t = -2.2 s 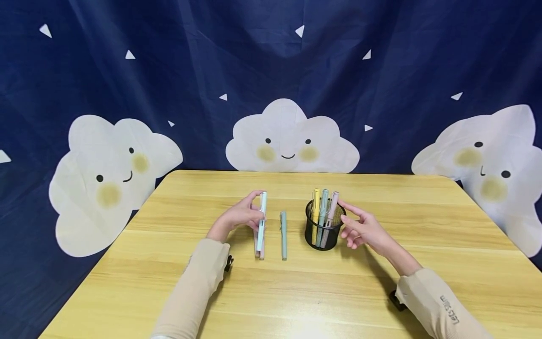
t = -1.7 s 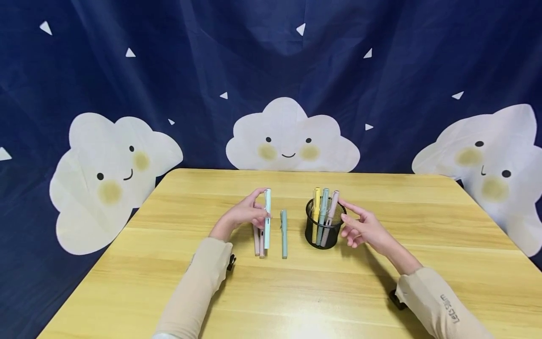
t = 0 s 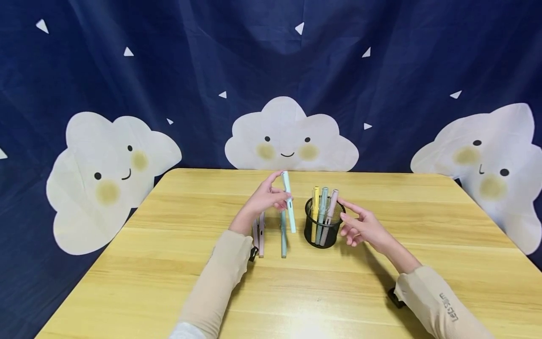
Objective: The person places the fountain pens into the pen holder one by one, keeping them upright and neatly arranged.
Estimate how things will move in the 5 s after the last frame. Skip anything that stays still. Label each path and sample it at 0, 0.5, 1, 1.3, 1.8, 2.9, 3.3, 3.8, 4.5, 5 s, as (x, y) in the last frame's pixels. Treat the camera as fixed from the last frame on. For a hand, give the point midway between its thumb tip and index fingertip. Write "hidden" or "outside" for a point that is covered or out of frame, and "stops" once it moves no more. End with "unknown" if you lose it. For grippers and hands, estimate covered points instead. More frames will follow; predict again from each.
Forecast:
light blue fountain pen: (290, 202) (292, 192) (294, 186) (295, 183) (300, 183) (310, 195) (311, 201) (311, 204) (313, 210) (313, 214)
left hand: (287, 182) (287, 173) (287, 166) (289, 163) (295, 163) (310, 177) (312, 183) (313, 185) (312, 190) (314, 195)

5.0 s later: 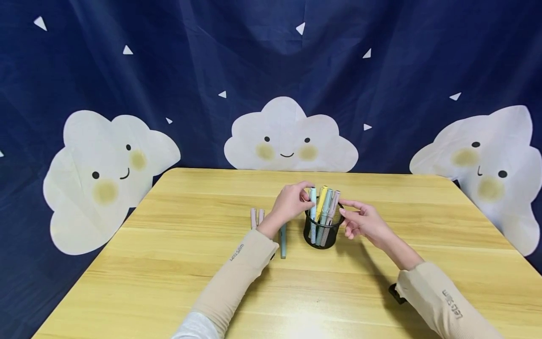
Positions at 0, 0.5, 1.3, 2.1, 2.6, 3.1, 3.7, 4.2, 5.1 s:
pale pink fountain pen: (253, 219) (253, 219) (253, 219) (253, 219) (253, 219) (253, 219) (253, 219) (258, 233) (255, 233)
left hand: (314, 195) (310, 190) (300, 192) (278, 196) (266, 199) (255, 207) (253, 214) (253, 217) (253, 220)

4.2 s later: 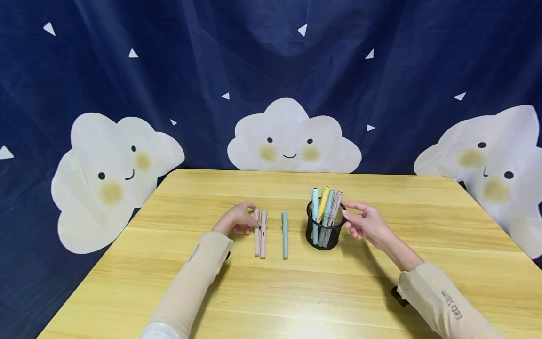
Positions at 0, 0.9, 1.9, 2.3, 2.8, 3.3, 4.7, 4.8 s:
pale pink fountain pen: (257, 233) (254, 233) (254, 230) (256, 226) (259, 220) (266, 217) (289, 204) (293, 201)
left hand: (256, 218) (256, 220) (257, 217) (260, 211) (265, 206) (272, 202) (292, 183) (295, 182)

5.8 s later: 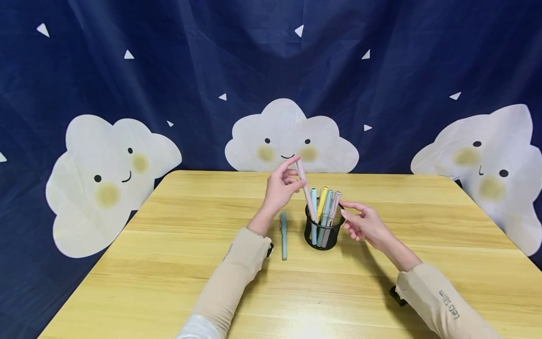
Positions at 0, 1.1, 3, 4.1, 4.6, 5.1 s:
pale pink fountain pen: (307, 190) (309, 201) (314, 214) stops
left hand: (302, 168) (310, 183) (315, 197) (304, 192) (294, 194) (281, 196)

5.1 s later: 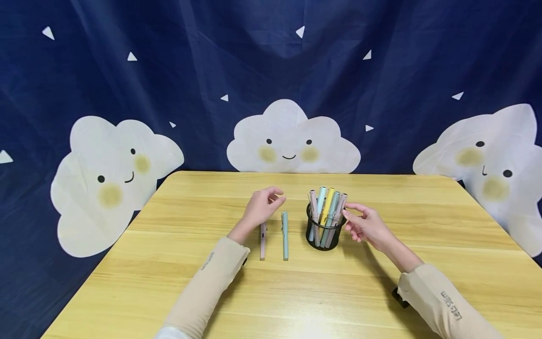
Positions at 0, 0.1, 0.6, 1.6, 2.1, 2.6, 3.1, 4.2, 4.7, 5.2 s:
left hand: (283, 196) (281, 197) (274, 201) (261, 213) (259, 217) (262, 221) (264, 222) (263, 224) (264, 219) (268, 215)

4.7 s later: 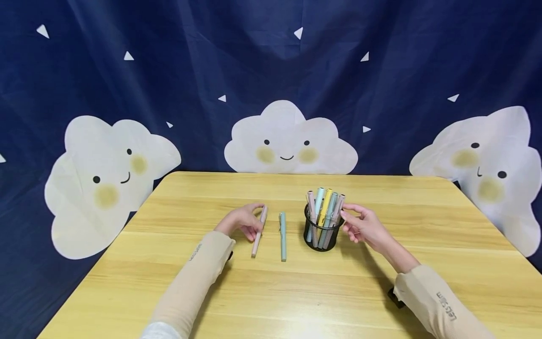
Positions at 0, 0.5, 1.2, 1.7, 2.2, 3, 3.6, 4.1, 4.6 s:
pale pink fountain pen: (259, 232) (264, 227) (268, 222) (274, 217) (279, 211) (287, 204) (293, 197) (298, 191) (307, 192)
left hand: (262, 219) (266, 216) (269, 210) (274, 204) (278, 197) (287, 188) (290, 181) (293, 176) (305, 175)

